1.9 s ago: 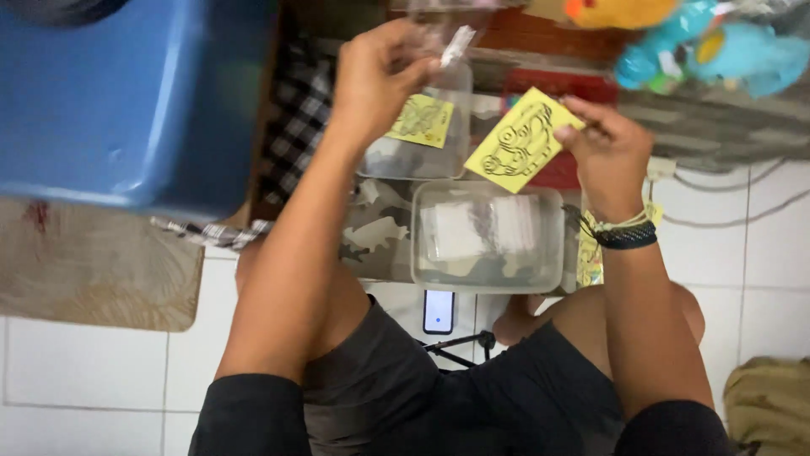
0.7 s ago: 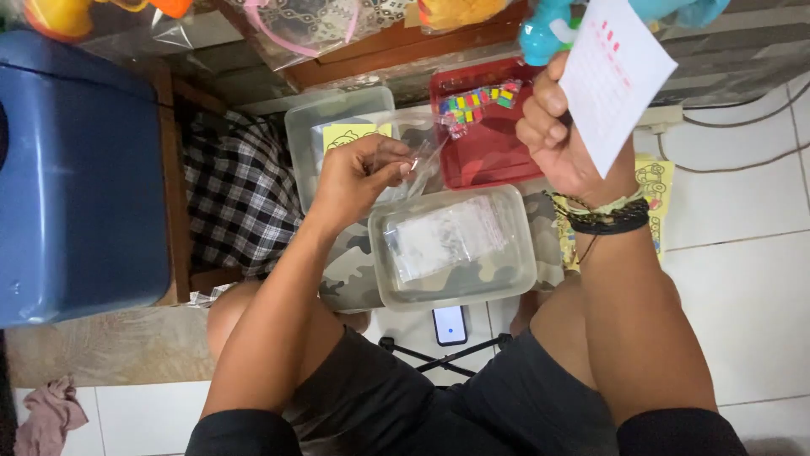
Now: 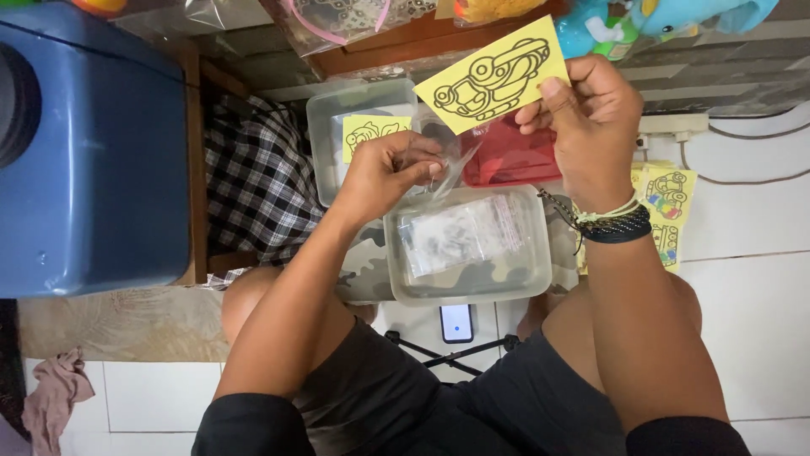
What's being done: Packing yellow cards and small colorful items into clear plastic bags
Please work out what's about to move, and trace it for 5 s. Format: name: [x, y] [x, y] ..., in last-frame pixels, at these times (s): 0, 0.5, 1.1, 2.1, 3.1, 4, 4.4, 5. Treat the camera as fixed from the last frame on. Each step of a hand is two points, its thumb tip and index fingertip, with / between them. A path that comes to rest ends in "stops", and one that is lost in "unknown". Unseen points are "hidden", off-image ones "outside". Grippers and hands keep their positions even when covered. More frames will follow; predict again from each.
yellow card with scooter drawing: [494, 76] [480, 101] [442, 150] [425, 158] [359, 137] [412, 153] [439, 167] [448, 181]
clear plastic bag: [449, 158] [446, 167] [454, 142] [442, 135] [369, 103] [428, 123] [458, 144] [465, 165]
small multicolored packet strip: hidden hidden hidden hidden hidden [509, 114] [512, 103] [478, 155]
left hand: [438, 165]/[440, 155] [440, 169]/[447, 163] [442, 170]/[442, 168] [416, 160]/[422, 153] [354, 137]/[358, 134] [403, 156]/[403, 148] [433, 168]/[431, 170] [443, 184]/[449, 166]
right hand: [544, 78]/[546, 85] [531, 91]/[530, 92] [476, 124]/[476, 120] [479, 123]/[484, 126] [531, 95]/[532, 94] [518, 116]/[516, 88] [525, 97]/[506, 90] [484, 145]/[481, 139]

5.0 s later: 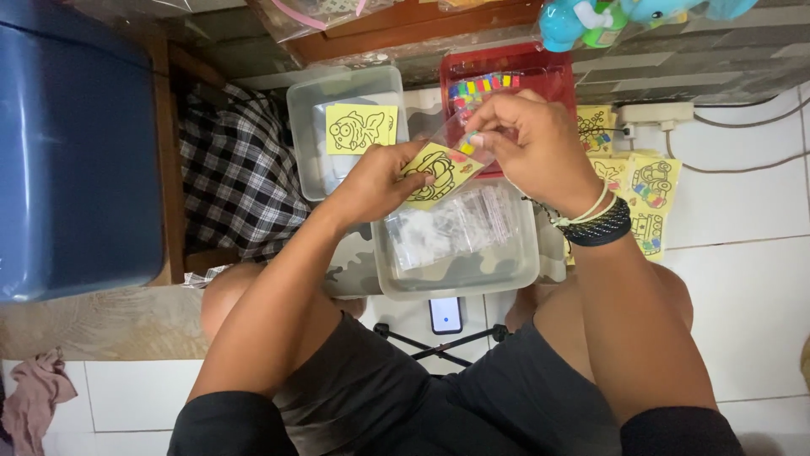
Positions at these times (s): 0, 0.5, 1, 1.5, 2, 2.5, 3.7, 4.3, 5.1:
yellow card with scooter drawing: [437, 175] [438, 177] [437, 164] [432, 155] [345, 94] [365, 103] [365, 104] [428, 159] [441, 164]
clear plastic bag: [453, 158] [450, 164] [451, 135] [442, 128] [344, 79] [366, 85] [369, 75] [443, 137] [453, 143]
small multicolored packet strip: [467, 148] [450, 164] [455, 171] [444, 180] [377, 115] [385, 125] [382, 132] [438, 175] [450, 189]
thin wooden stick: hidden hidden hidden hidden hidden hidden [429, 147] [486, 111] [468, 116]
left hand: [431, 177]/[437, 159] [436, 178]/[441, 163] [439, 168]/[446, 152] [433, 159]/[430, 155] [342, 94]/[344, 87] [356, 100]/[359, 95] [355, 101]/[357, 102] [416, 163]/[415, 159] [433, 167]/[430, 162]
right hand: [473, 138]/[470, 131] [463, 154]/[465, 145] [485, 99]/[487, 80] [467, 120]/[467, 125] [455, 134]/[449, 124] [441, 171]/[419, 170] [435, 134]/[434, 134] [497, 101]/[500, 99] [462, 124]/[467, 112]

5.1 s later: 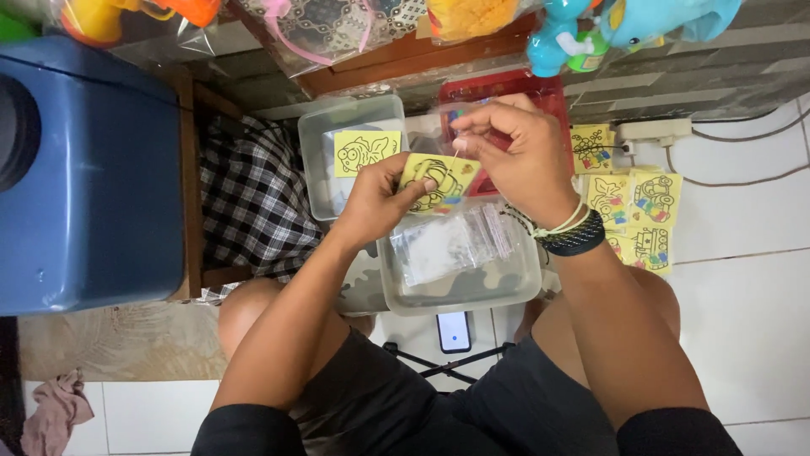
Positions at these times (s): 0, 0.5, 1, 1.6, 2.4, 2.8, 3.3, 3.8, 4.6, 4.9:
yellow card with scooter drawing: [438, 182] [434, 186] [418, 175] [421, 177] [414, 180] [415, 179] [403, 168] [409, 171] [413, 175] [419, 176]
clear plastic bag: [447, 162] [441, 162] [427, 154] [422, 160] [416, 154] [423, 148] [406, 153] [409, 165] [413, 173] [419, 176]
small multicolored packet strip: [447, 205] [446, 212] [426, 199] [428, 184] [428, 198] [428, 200] [413, 186] [424, 184] [426, 191] [435, 197]
left hand: [430, 185]/[428, 180] [430, 181]/[427, 174] [418, 167]/[413, 175] [411, 156]/[418, 147] [380, 137]/[382, 112] [402, 161]/[404, 132] [386, 152]/[387, 129] [389, 156]/[393, 144] [389, 156]/[392, 153] [388, 167]/[390, 158]
right hand: [453, 144]/[457, 134] [435, 141]/[438, 144] [446, 147]/[449, 146] [435, 157]/[438, 156] [443, 134]/[447, 157] [450, 127]/[443, 145] [427, 161]/[423, 116] [435, 153]/[430, 135] [433, 154]/[442, 152] [446, 141]/[452, 146]

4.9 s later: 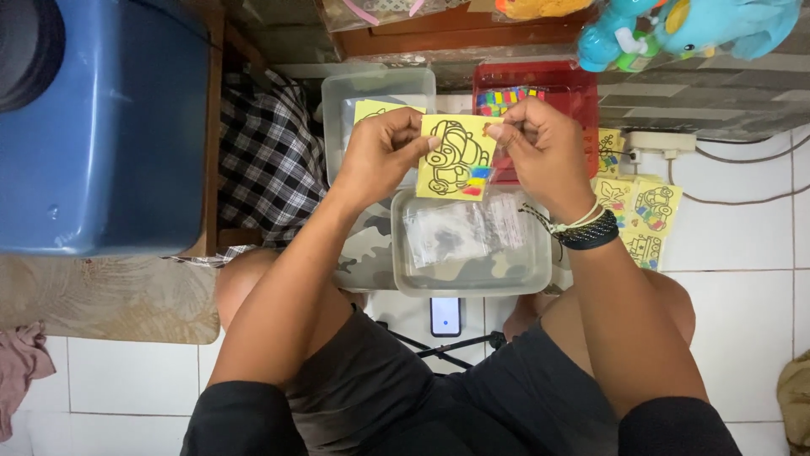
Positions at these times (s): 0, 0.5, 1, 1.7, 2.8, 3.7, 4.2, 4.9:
yellow card with scooter drawing: [457, 157] [451, 138] [511, 144] [659, 184] [614, 205] stops
clear plastic bag: [457, 157] [451, 138] [511, 144] [659, 184] [614, 205] stops
small multicolored packet strip: [476, 181] [476, 164] [545, 172] [664, 214] hidden [624, 221] stops
clear plastic bag: hidden hidden hidden hidden hidden [439, 240] [458, 218] [493, 176]
left hand: [427, 144]/[430, 135] [426, 126]/[424, 121] [440, 133]/[436, 128] [433, 129]/[432, 125] [388, 119]/[388, 115] [445, 226]/[443, 221] [453, 231]/[463, 194] [453, 212]/[466, 195]
right hand: [494, 125]/[500, 130] [481, 136]/[492, 124] [558, 140]/[563, 144] [683, 189]/[686, 196] [610, 114]/[606, 110] [471, 231]/[474, 217] [472, 218]/[467, 205] [498, 185]/[498, 171]

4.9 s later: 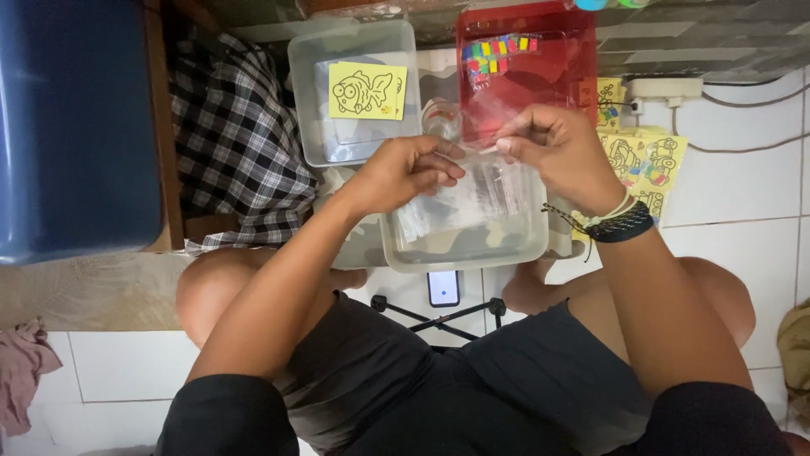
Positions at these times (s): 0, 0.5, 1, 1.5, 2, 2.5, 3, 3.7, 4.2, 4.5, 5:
clear plastic bag: [487, 137] [462, 154] [446, 150] [373, 99] [314, 65] [279, 71] [284, 71] [372, 76] [422, 128] [424, 145] [416, 150]
yellow card with fish drawing: [367, 91] [367, 91] [367, 91] [367, 91] [367, 91] [367, 91] [385, 97] [525, 94] [534, 47] [516, 48] [506, 57]
left hand: [446, 179]/[460, 160] [460, 163]/[466, 151] [461, 157]/[461, 141] [384, 94]/[391, 82] [323, 36]/[317, 28] [302, 39]/[292, 31] [306, 34]/[295, 28] [383, 69]/[381, 67] [424, 109]/[423, 102] [438, 125]/[438, 116] [438, 138]/[444, 124]
right hand: [494, 146]/[493, 131] [496, 115]/[492, 99] [464, 156]/[465, 144] [481, 120]/[479, 121] [373, 124]/[373, 106] [360, 117]/[353, 96] [383, 121]/[371, 93] [565, 19]/[573, 60] [584, 15]/[611, 34] [568, 18]/[592, 36] [554, 28]/[577, 41]

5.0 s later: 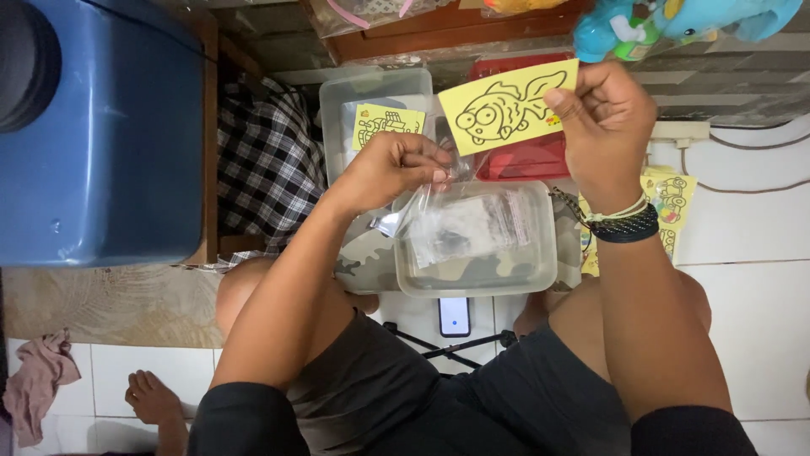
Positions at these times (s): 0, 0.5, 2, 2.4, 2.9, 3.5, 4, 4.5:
clear plastic bag: [424, 187] [419, 195] [451, 156] [443, 162] [451, 156] [421, 102] [395, 91] [393, 94]
yellow card with fish drawing: [509, 106] [496, 127] [438, 170] [434, 173] [439, 177] [415, 124] [401, 118] [401, 118]
small multicolored packet strip: [530, 91] [530, 91] [530, 91] [530, 91] [530, 91] [530, 91] [530, 91] [528, 109]
left hand: [444, 177]/[450, 165] [447, 184]/[457, 177] [447, 161]/[438, 170] [445, 158]/[443, 160] [447, 168]/[452, 149] [398, 128]/[406, 128] [374, 125]/[379, 124] [371, 126]/[376, 123]
right hand: [548, 86]/[568, 97] [532, 101]/[535, 97] [463, 149]/[459, 137] [458, 159]/[456, 144] [460, 150]/[460, 145] [525, 89]/[521, 92] [532, 113]/[522, 85] [543, 125]/[536, 101]

